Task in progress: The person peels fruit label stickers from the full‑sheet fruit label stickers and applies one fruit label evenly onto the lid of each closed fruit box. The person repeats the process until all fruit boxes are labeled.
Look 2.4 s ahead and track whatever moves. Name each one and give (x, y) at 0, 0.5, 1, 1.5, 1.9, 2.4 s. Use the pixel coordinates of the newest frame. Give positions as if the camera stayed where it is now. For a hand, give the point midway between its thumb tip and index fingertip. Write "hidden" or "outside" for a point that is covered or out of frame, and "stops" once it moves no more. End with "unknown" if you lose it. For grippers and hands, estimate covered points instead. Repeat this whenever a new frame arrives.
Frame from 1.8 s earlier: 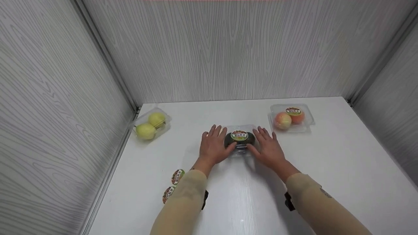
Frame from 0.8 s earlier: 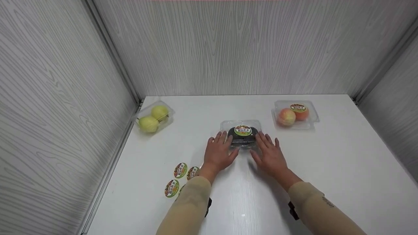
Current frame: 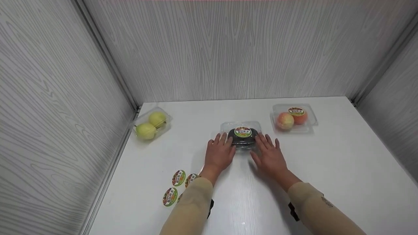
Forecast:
clear plastic box of dark avocados: (242, 136) (244, 131) (248, 127) (251, 122) (253, 120) (254, 119)
left hand: (230, 138) (233, 134) (237, 131) (239, 128) unknown
right hand: (251, 142) (253, 137) (257, 132) (261, 128) (262, 126) unknown

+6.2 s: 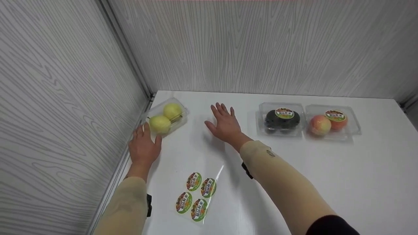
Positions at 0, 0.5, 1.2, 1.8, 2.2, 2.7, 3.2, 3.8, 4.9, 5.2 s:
clear plastic box of two yellow pears: (167, 117) (167, 117) (168, 118) (184, 121) (195, 124) (211, 127) (221, 131) (232, 136) (244, 147) (249, 149)
left hand: (149, 126) (148, 124) (153, 124) (167, 127) (179, 129) (193, 131) (202, 134) (212, 138) (223, 148) (226, 150)
right hand: (206, 110) (185, 113) (182, 115) (198, 120) (210, 124) (225, 129) (235, 133) (245, 141) (259, 158) (262, 159)

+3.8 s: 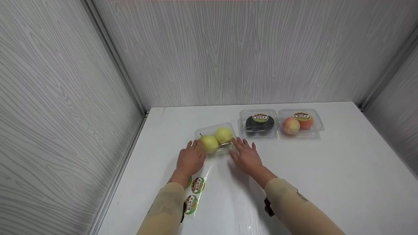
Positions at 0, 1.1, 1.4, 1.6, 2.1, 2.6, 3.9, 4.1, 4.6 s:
clear plastic box of two yellow pears: (216, 139) (227, 147) (230, 148) (234, 149) (241, 149) (246, 148) (254, 148) stops
left hand: (199, 142) (209, 150) (212, 151) (215, 151) (222, 151) (228, 150) (235, 148) stops
right hand: (228, 142) (239, 155) (242, 156) unknown

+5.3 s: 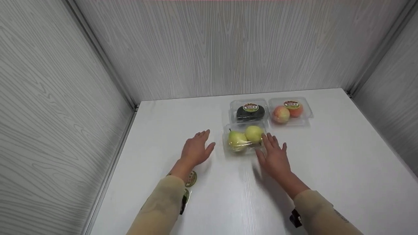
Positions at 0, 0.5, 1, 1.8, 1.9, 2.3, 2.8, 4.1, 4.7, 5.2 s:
sheet of oval fruit label stickers: (189, 185) (189, 185) (189, 185) (189, 185) (189, 185) (174, 179) (174, 179) (170, 178) (170, 176) (179, 163)
single oval fruit label sticker: (191, 178) (191, 178) (191, 178) (191, 178) (191, 178) (191, 178) (191, 178) (189, 178) (189, 174) (195, 160)
left hand: (209, 133) (179, 145) (172, 159) (180, 154) (180, 154) (182, 156) (182, 156) (181, 155) (182, 152) (188, 139)
right hand: (256, 139) (226, 144) (196, 166) stops

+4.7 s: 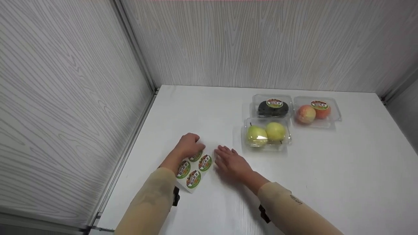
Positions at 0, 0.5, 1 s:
sheet of oval fruit label stickers: (197, 163) (206, 151) (218, 145)
single oval fruit label sticker: (205, 163) (214, 150) (227, 144)
left hand: (199, 140) (208, 128) (217, 118)
right hand: (213, 153) (224, 144) (233, 136)

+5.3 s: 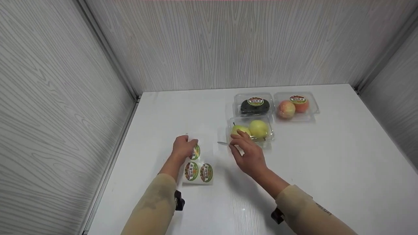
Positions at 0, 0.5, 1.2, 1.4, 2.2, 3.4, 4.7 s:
single oval fruit label sticker: (223, 143) (231, 140) (235, 140) (237, 139) (245, 135) (250, 134) (255, 128)
left hand: (191, 136) (185, 141) (182, 143) (181, 142) (217, 125) (239, 130) (243, 123)
right hand: (228, 142) (235, 141) (238, 140) (239, 140) (248, 134) (256, 130) (260, 125)

